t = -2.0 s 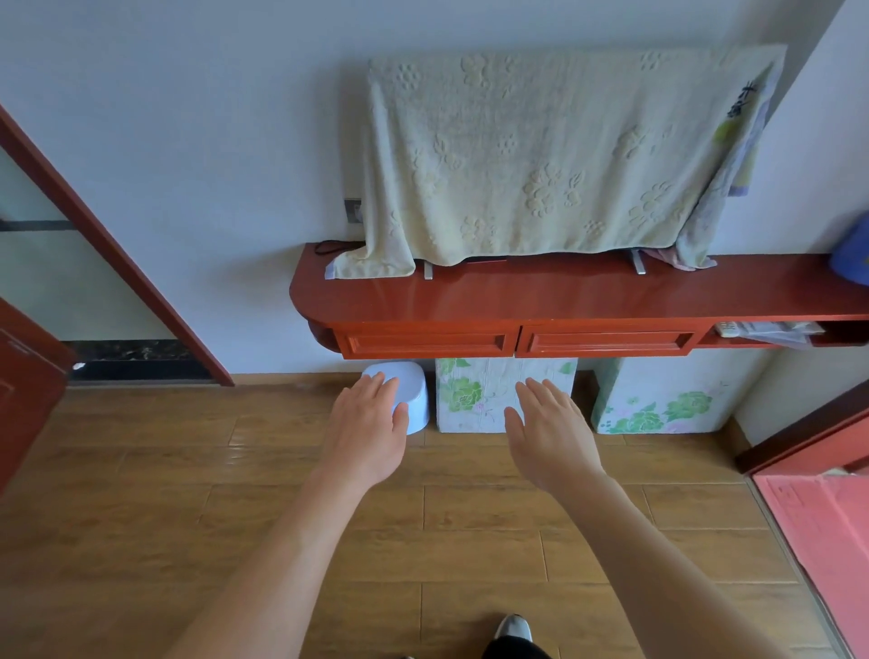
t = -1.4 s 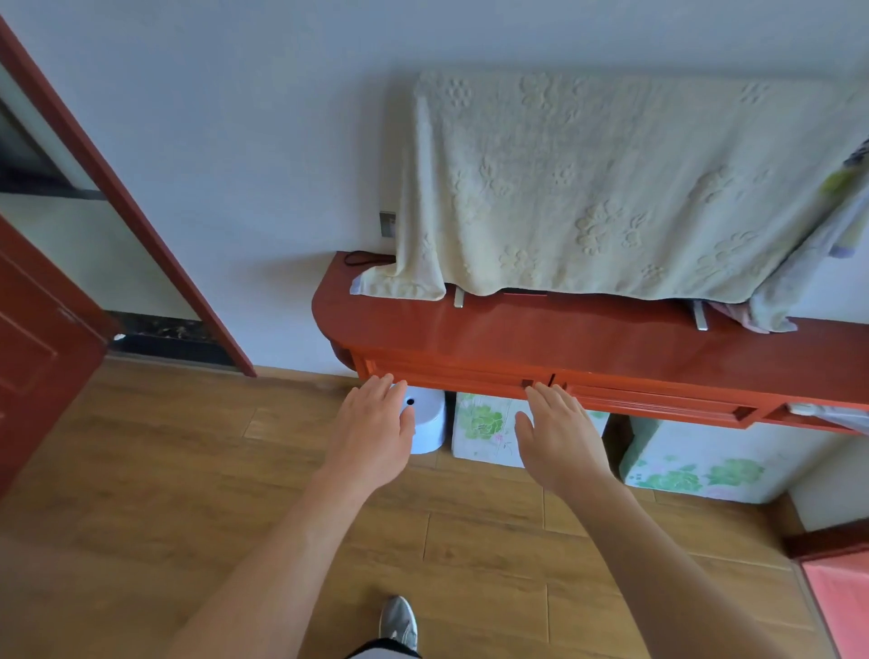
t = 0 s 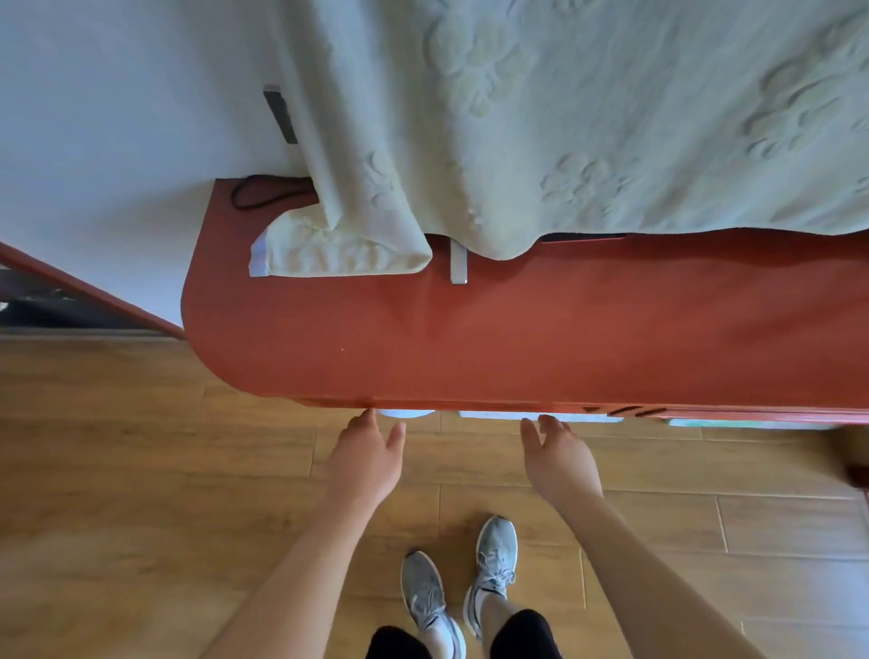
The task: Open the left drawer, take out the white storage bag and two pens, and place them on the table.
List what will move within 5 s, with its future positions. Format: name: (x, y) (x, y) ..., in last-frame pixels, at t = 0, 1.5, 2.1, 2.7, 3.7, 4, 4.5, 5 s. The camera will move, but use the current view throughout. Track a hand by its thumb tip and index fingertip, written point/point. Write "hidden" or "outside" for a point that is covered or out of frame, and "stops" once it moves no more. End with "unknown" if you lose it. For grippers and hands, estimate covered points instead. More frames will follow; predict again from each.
red-fronted wooden drawer: (459, 406) (458, 458) (456, 495) stops
left hand: (398, 419)/(370, 405) (396, 485)/(348, 469) (393, 550)/(341, 536) (380, 650)/(358, 581) (374, 447)/(350, 398) (395, 443)/(357, 398) (397, 448)/(372, 422) (377, 445)/(361, 412)
right hand: (528, 421)/(538, 420) (531, 492)/(532, 488) (530, 560)/(543, 543) outside/(564, 601) (509, 402)/(517, 356) (498, 384)/(511, 338) stops

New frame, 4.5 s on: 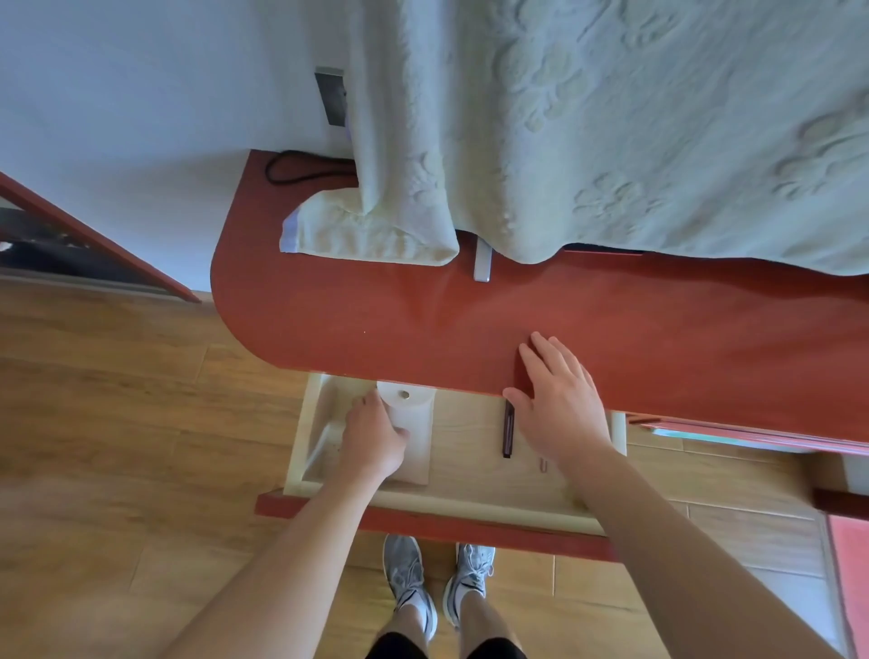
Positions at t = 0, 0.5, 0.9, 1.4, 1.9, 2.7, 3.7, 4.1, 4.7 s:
white snap storage pouch: (411, 432) (406, 433) (404, 439) (392, 466) (414, 376) (427, 320) (431, 306) stops
left hand: (403, 430)/(381, 403) (386, 425)/(373, 393) (385, 432)/(387, 427) (380, 458)/(383, 439) (396, 377)/(402, 349) (425, 339)/(396, 290) (434, 338)/(406, 291) (466, 368)/(440, 323) (518, 436)/(500, 404)
right hand: (509, 383)/(527, 340) (510, 383)/(527, 341) (511, 382)/(529, 339) (510, 381)/(528, 340) (509, 380)/(527, 337) (510, 378)/(528, 335) (508, 379)/(527, 334) (534, 392)/(565, 351) (544, 442)/(558, 426)

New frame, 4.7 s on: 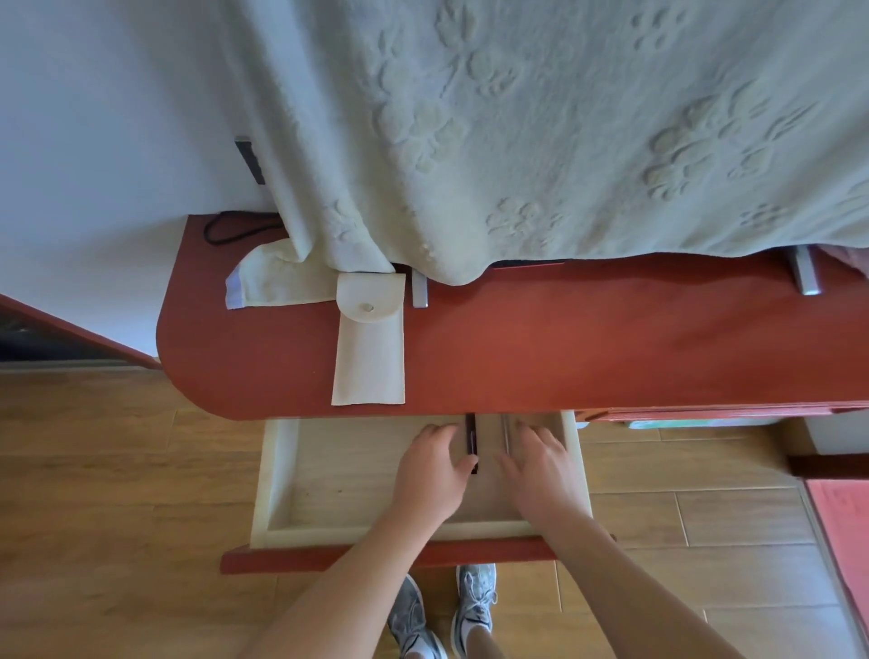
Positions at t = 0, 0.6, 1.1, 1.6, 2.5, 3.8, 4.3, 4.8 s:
red-fronted wooden drawer: (394, 510) (394, 510) (394, 510) (394, 510) (394, 510) (394, 510) (394, 510) (420, 524)
dark pen: (471, 442) (468, 433) (447, 440) (426, 474) (458, 393) (459, 339) stops
thin white pen: (506, 438) (511, 435) (511, 444) (511, 473) (525, 388) (503, 342) stops
left hand: (476, 449)/(457, 422) (472, 443)/(467, 409) (448, 454)/(455, 448) (434, 498)/(432, 477) (468, 414)/(453, 383) (471, 362)/(440, 326) (404, 489)/(366, 424) (360, 567)/(345, 524)
right hand: (502, 451)/(514, 433) (519, 447)/(508, 413) (518, 457)/(507, 447) (532, 521)/(529, 531) (542, 436)/(531, 438) (501, 372)/(517, 333) (483, 502)/(506, 446) (486, 560)/(494, 520)

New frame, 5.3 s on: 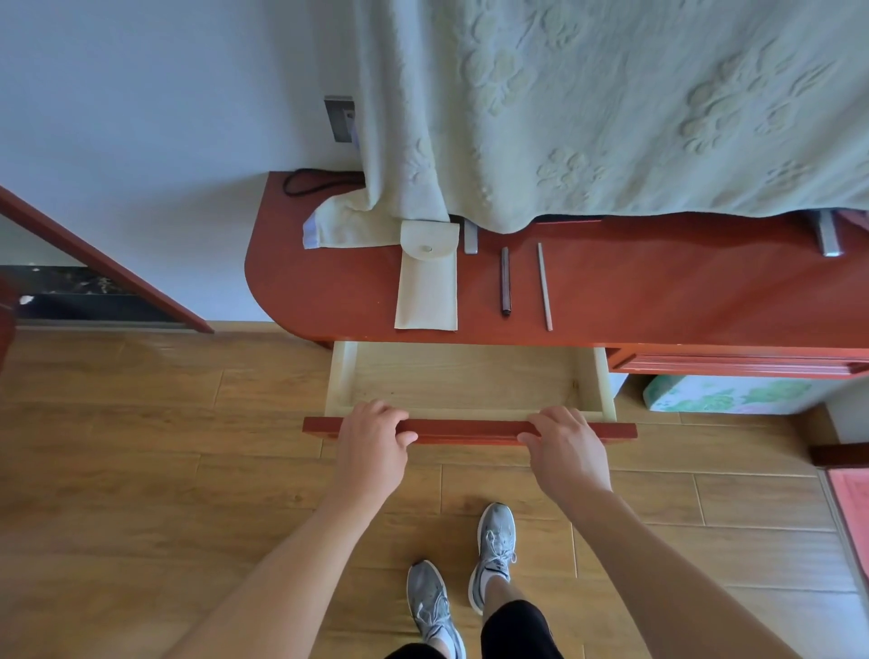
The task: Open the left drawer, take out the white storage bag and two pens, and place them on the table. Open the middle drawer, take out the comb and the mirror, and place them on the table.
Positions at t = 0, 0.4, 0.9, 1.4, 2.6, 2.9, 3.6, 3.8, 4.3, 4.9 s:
red-fronted wooden drawer: (470, 405) (469, 381) (468, 375) (468, 359) stops
left hand: (415, 433)/(404, 417) (419, 392)/(392, 347) (421, 371)/(377, 315) (416, 353)/(374, 332) (402, 367)/(378, 321) (414, 363)/(385, 323) (413, 408)/(402, 378) (445, 412)/(428, 399) (605, 436)/(570, 405) (695, 373)/(661, 372)
right hand: (527, 428)/(531, 427) (519, 392)/(540, 362) (516, 371)/(568, 321) (524, 358)/(565, 341) (527, 357)/(560, 331) (535, 375)/(543, 347) (597, 433)/(589, 425) (654, 438)/(657, 456) (855, 460)/(821, 441) outside

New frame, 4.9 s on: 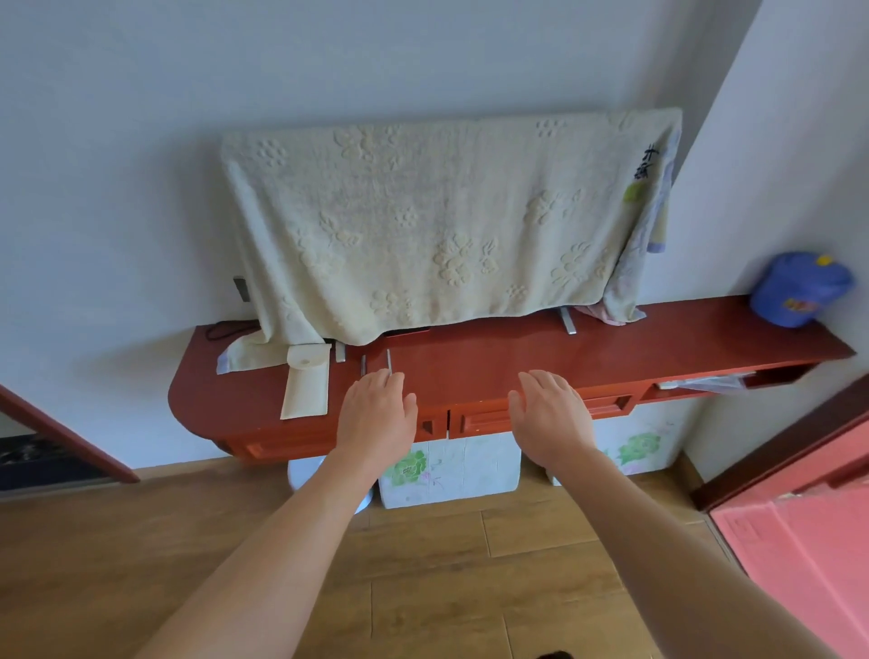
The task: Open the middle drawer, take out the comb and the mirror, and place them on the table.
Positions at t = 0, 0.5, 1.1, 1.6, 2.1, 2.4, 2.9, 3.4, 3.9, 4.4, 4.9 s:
red-fronted wooden drawer: (516, 414) (516, 414) (516, 414) (516, 414) (516, 414) (545, 418) (549, 419) (561, 442) (564, 451) (574, 445) (574, 445)
left hand: (407, 391)/(398, 396) (503, 381)/(485, 374) (546, 381)/(526, 372) (527, 412)/(503, 419) (507, 417)/(478, 442) (508, 423)/(480, 436) (509, 431)/(485, 445) (524, 477)/(491, 490) (532, 502)/(495, 514) (551, 506)/(505, 493) (568, 458)/(536, 443)
right hand: (519, 390)/(523, 395) (613, 370)/(616, 383) (651, 373)/(648, 374) (610, 399)/(614, 402) (582, 411)/(588, 428) (582, 412)/(584, 415) (584, 421)/(585, 425) (604, 465)/(604, 468) (614, 486)/(615, 491) (632, 499)/(641, 475) (639, 453)/(639, 436)

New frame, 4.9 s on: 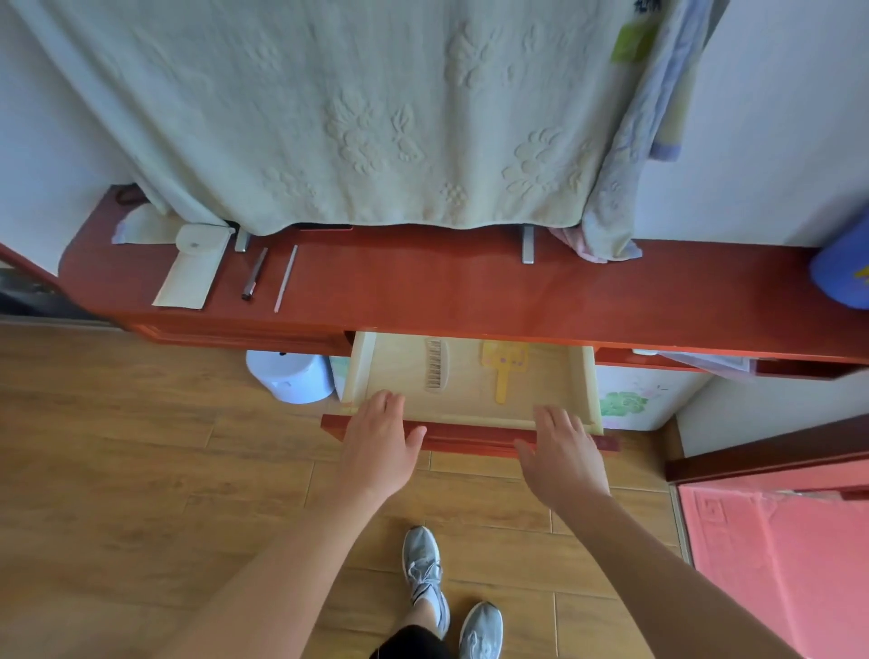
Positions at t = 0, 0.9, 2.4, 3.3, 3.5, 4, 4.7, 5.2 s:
cream comb: (437, 364) (437, 364) (443, 333) (441, 291) stops
left hand: (424, 421)/(401, 392) (452, 372)/(430, 351) (450, 355)/(427, 325) (445, 313)/(427, 286) (443, 309)/(425, 284) (444, 311)/(430, 290) (446, 311)/(429, 302) (446, 316)/(425, 306)
right hand: (519, 435)/(534, 413) (513, 340)/(520, 320) (513, 328)/(517, 317) (502, 365)/(515, 355) (494, 372)/(512, 358) (498, 377)/(511, 359) (505, 388)/(503, 367) (515, 388)/(505, 371)

